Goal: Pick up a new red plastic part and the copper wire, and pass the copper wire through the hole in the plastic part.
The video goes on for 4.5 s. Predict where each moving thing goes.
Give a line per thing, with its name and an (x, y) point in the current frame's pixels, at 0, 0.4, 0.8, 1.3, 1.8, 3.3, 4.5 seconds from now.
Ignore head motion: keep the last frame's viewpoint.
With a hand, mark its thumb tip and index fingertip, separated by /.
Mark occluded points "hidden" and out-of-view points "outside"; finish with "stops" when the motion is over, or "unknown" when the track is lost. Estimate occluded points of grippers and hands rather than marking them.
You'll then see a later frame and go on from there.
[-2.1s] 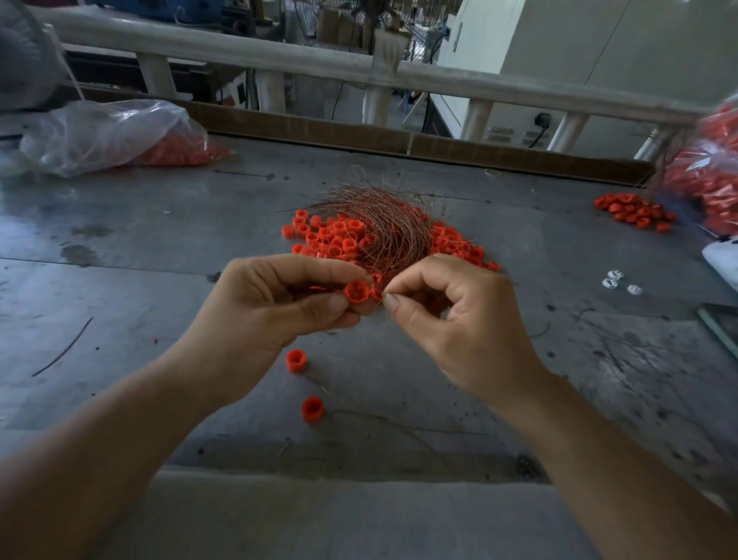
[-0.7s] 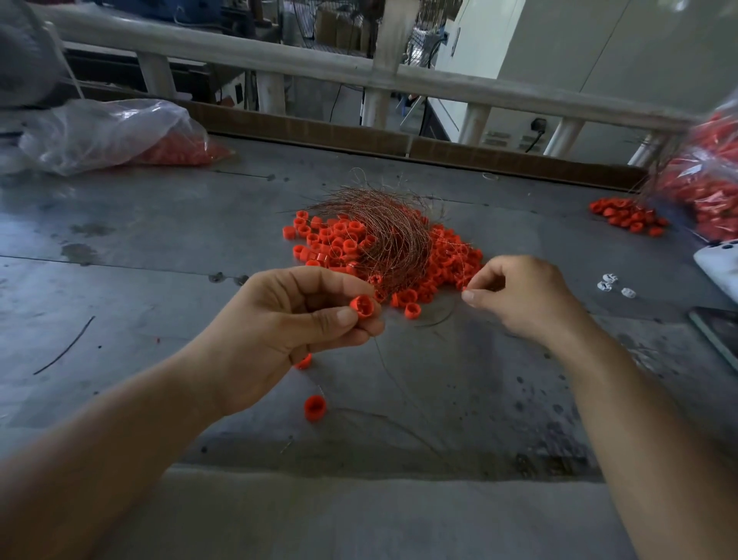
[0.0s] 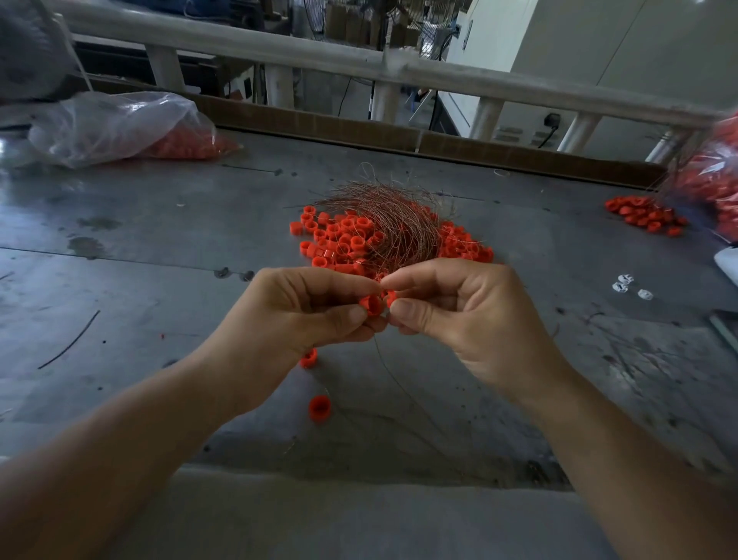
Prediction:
red plastic cap: (371, 305) (368, 305) (369, 309) (367, 316) (369, 332) (373, 314) (379, 347)
thin copper wire: (386, 364) (387, 370) (385, 375) (378, 380) (370, 384) (333, 395) (341, 421)
small red plastic insert: (392, 298) (376, 304) (376, 309) hidden hidden hidden hidden
left hand: (362, 323)/(392, 290) (364, 328)/(384, 303) (366, 327)/(382, 300) (361, 334)/(384, 310) (364, 352)/(392, 319) (374, 338)/(389, 304) (399, 378)/(399, 276)
right hand: (387, 311)/(377, 281) (367, 319)/(363, 289) (366, 320)/(366, 289) (365, 329)/(366, 301) (358, 347)/(356, 304) (369, 322)/(372, 297) (363, 352)/(363, 348)

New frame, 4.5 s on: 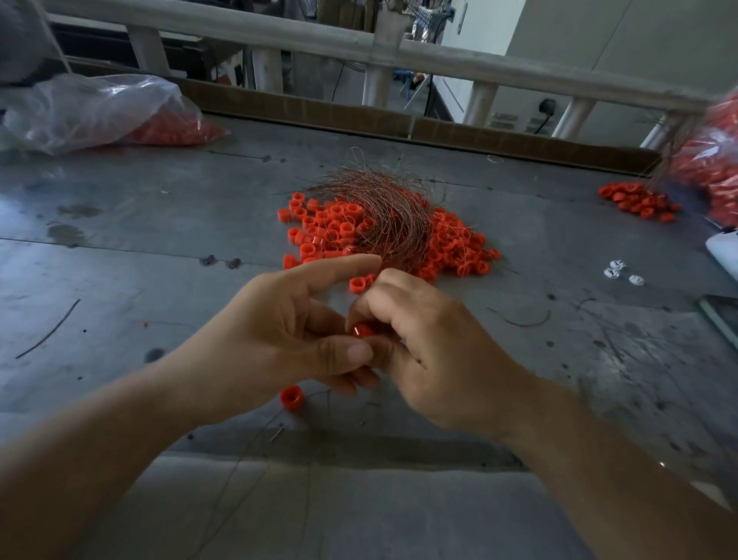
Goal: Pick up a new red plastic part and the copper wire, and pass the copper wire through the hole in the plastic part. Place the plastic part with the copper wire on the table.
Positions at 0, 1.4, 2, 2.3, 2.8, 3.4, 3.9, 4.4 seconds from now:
red plastic cap: (364, 331) (363, 301) (370, 322) (369, 340) (344, 280) hidden hidden (347, 371)
thin copper wire: (325, 406) (330, 390) (328, 411) (329, 397) (333, 373) hidden hidden hidden
left hand: (382, 361)/(385, 259) (363, 324)/(381, 291) (378, 356)/(392, 274) (391, 378)/(398, 243) (340, 278)/(376, 264) (386, 398)/(388, 352) (330, 350)/(351, 351) (346, 387)/(385, 371)
right hand: (349, 338)/(350, 334) (353, 310)/(367, 292) (346, 319)/(352, 309) (356, 342)/(349, 336) (336, 329)/(334, 284) (372, 362)/(365, 359) (343, 381)/(342, 354) (340, 393)/(357, 371)

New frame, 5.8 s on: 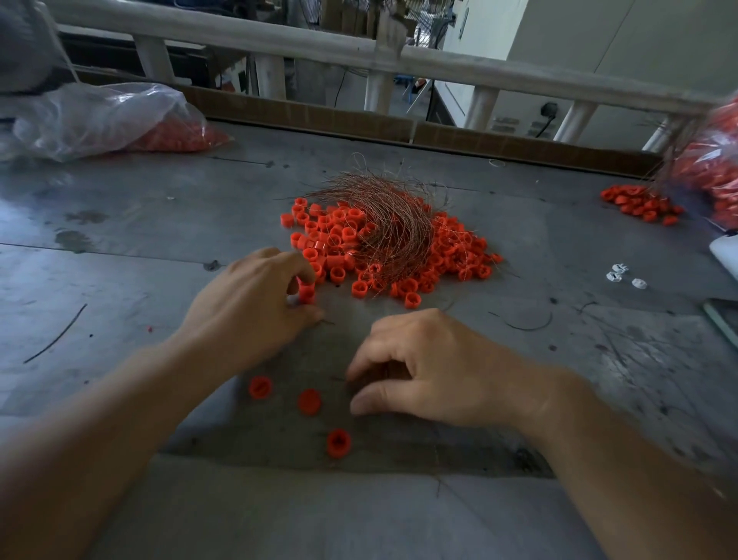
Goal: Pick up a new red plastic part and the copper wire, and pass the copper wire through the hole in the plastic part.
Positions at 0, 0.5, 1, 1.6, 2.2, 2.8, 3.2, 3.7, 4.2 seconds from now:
red plastic cap: (306, 293) (312, 272) (323, 279) (338, 273) (330, 272) (320, 271) (324, 269) (337, 266) (342, 260)
thin copper wire: hidden hidden (368, 256) (364, 243) (339, 270) (366, 251) (350, 269) (363, 270) (457, 388)
left hand: (325, 309)/(317, 285) (323, 276)/(326, 264) (335, 291)/(343, 272) (366, 297)/(381, 262) (345, 277)/(351, 272) (346, 308)/(359, 263) (350, 313)/(361, 263) (341, 302)/(358, 246) (353, 312)/(360, 243)
right hand: (338, 400)/(335, 376) (405, 263)/(405, 255) (369, 251)/(370, 247) (367, 234)/(363, 239) (321, 299)/(323, 248) (366, 249)/(369, 253) (347, 273)/(344, 277) (353, 266)/(366, 247) (359, 266)/(376, 245)

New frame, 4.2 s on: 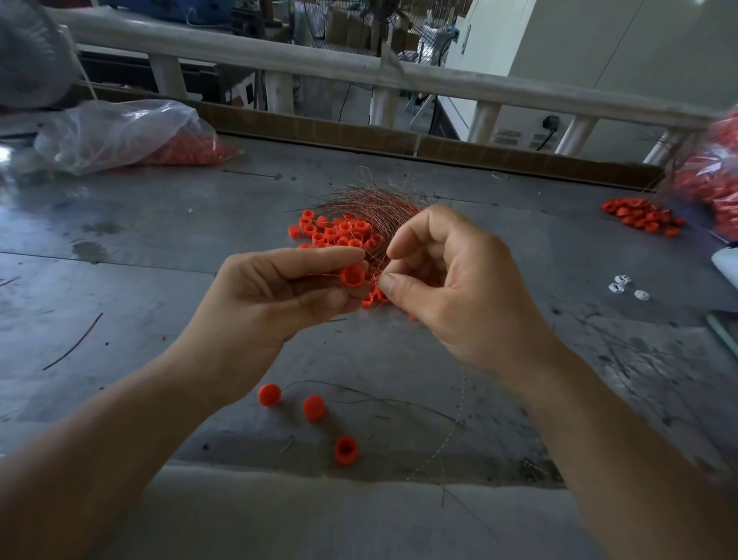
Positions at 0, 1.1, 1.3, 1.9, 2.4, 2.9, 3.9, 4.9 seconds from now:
red plastic cap: (352, 275) (352, 283) (354, 285) (354, 283) (355, 286) (358, 294) (362, 302) (356, 293)
thin copper wire: (461, 398) (428, 352) (411, 343) (396, 344) (387, 340) (382, 347) (385, 363) (374, 350)
small red plastic insert: hidden hidden hidden (402, 296) (402, 291) (415, 277) (436, 234) (404, 255)
left hand: (361, 323)/(368, 258) (337, 303)/(367, 276) (339, 305)/(368, 280) (342, 305)/(368, 279) (343, 309)/(369, 280) (349, 313)/(373, 289) (350, 318)/(378, 296) (344, 312)/(374, 288)
right hand: (366, 279)/(383, 259) (353, 307)/(380, 276) (382, 279)/(403, 264) (388, 298)/(392, 290) (402, 292)/(403, 297) (399, 285)/(401, 271) (410, 242)/(438, 228) (401, 242)/(386, 241)

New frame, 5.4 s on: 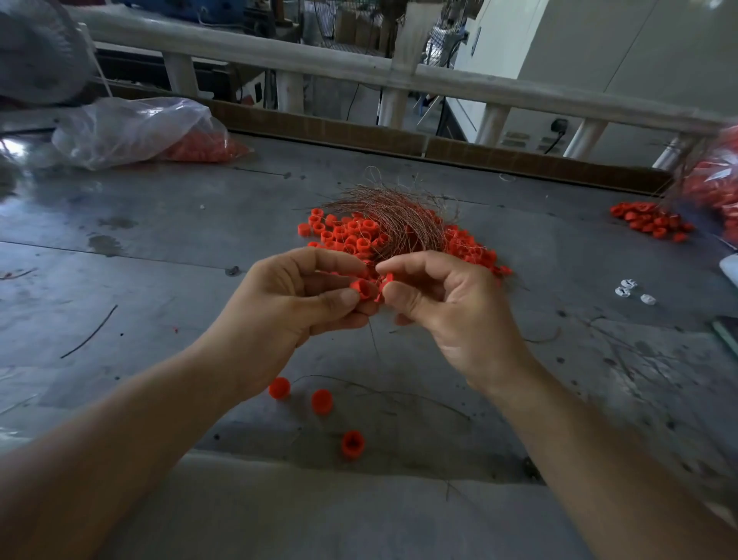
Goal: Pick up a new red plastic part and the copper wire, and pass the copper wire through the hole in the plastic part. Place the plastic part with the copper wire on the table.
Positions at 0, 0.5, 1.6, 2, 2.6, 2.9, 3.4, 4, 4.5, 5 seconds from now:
red plastic cap: (362, 289) (361, 296) (366, 304) (370, 308) (376, 321) (380, 326) (380, 333) (386, 334) (372, 320) hidden
thin copper wire: (374, 344) (368, 351) (373, 365) (384, 366) (395, 380) (401, 413) (388, 417) (395, 408) (400, 400) (386, 336)
small red plastic insert: (386, 282) (371, 294) hidden hidden hidden hidden hidden hidden hidden hidden
left hand: (355, 305)/(371, 279) (358, 313)/(375, 290) (360, 318)/(384, 289) (365, 326)/(385, 302) (370, 339)/(393, 305) (369, 345)/(403, 310) (388, 358)/(407, 301) (408, 352)/(405, 262) (381, 318)/(398, 271) (375, 357)/(369, 335)
right hand: (376, 291)/(375, 268) (363, 307)/(364, 274) (367, 309)/(366, 283) (370, 315)/(371, 294) (371, 328)/(373, 305) (369, 336)/(374, 312) (366, 344)/(358, 285) (364, 336)/(365, 338) (359, 361)/(362, 297) (396, 337)/(387, 338)

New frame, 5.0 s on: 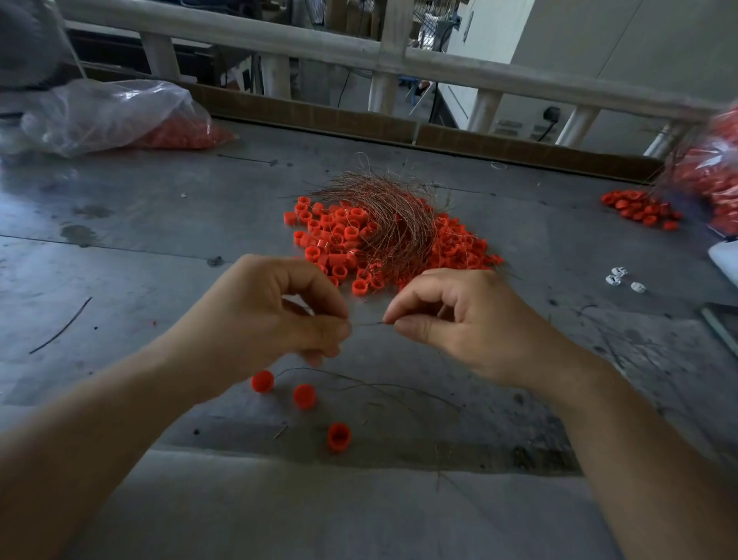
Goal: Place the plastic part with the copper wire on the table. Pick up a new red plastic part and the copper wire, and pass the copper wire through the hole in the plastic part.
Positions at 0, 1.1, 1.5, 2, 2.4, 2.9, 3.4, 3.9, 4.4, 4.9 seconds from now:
thin copper wire: (371, 324) (391, 367) stops
red plastic cap: hidden (314, 271) (315, 271) (329, 286) (344, 285) (359, 281) (363, 280) (366, 282) (367, 282) (370, 286)
thin copper wire: hidden hidden hidden hidden (414, 256) (386, 274) (380, 282) (381, 284) (385, 282) (389, 290)
left hand: (362, 347)/(356, 324) (315, 274)/(320, 236) (316, 268)/(328, 261) (333, 299)/(351, 278) (355, 313)/(371, 266) (354, 308)/(383, 273) (358, 308)/(391, 252) (370, 301)/(394, 248) (353, 298)/(394, 248) (361, 308)/(389, 275)
right hand: (384, 327)/(374, 327) (392, 311)/(393, 311) (404, 282)/(404, 275) (400, 307)/(392, 305) (424, 248)/(416, 246) (392, 267)/(393, 270) (383, 276)/(382, 282) (382, 283)/(385, 292) (384, 283)/(387, 292) (374, 296)/(394, 268)

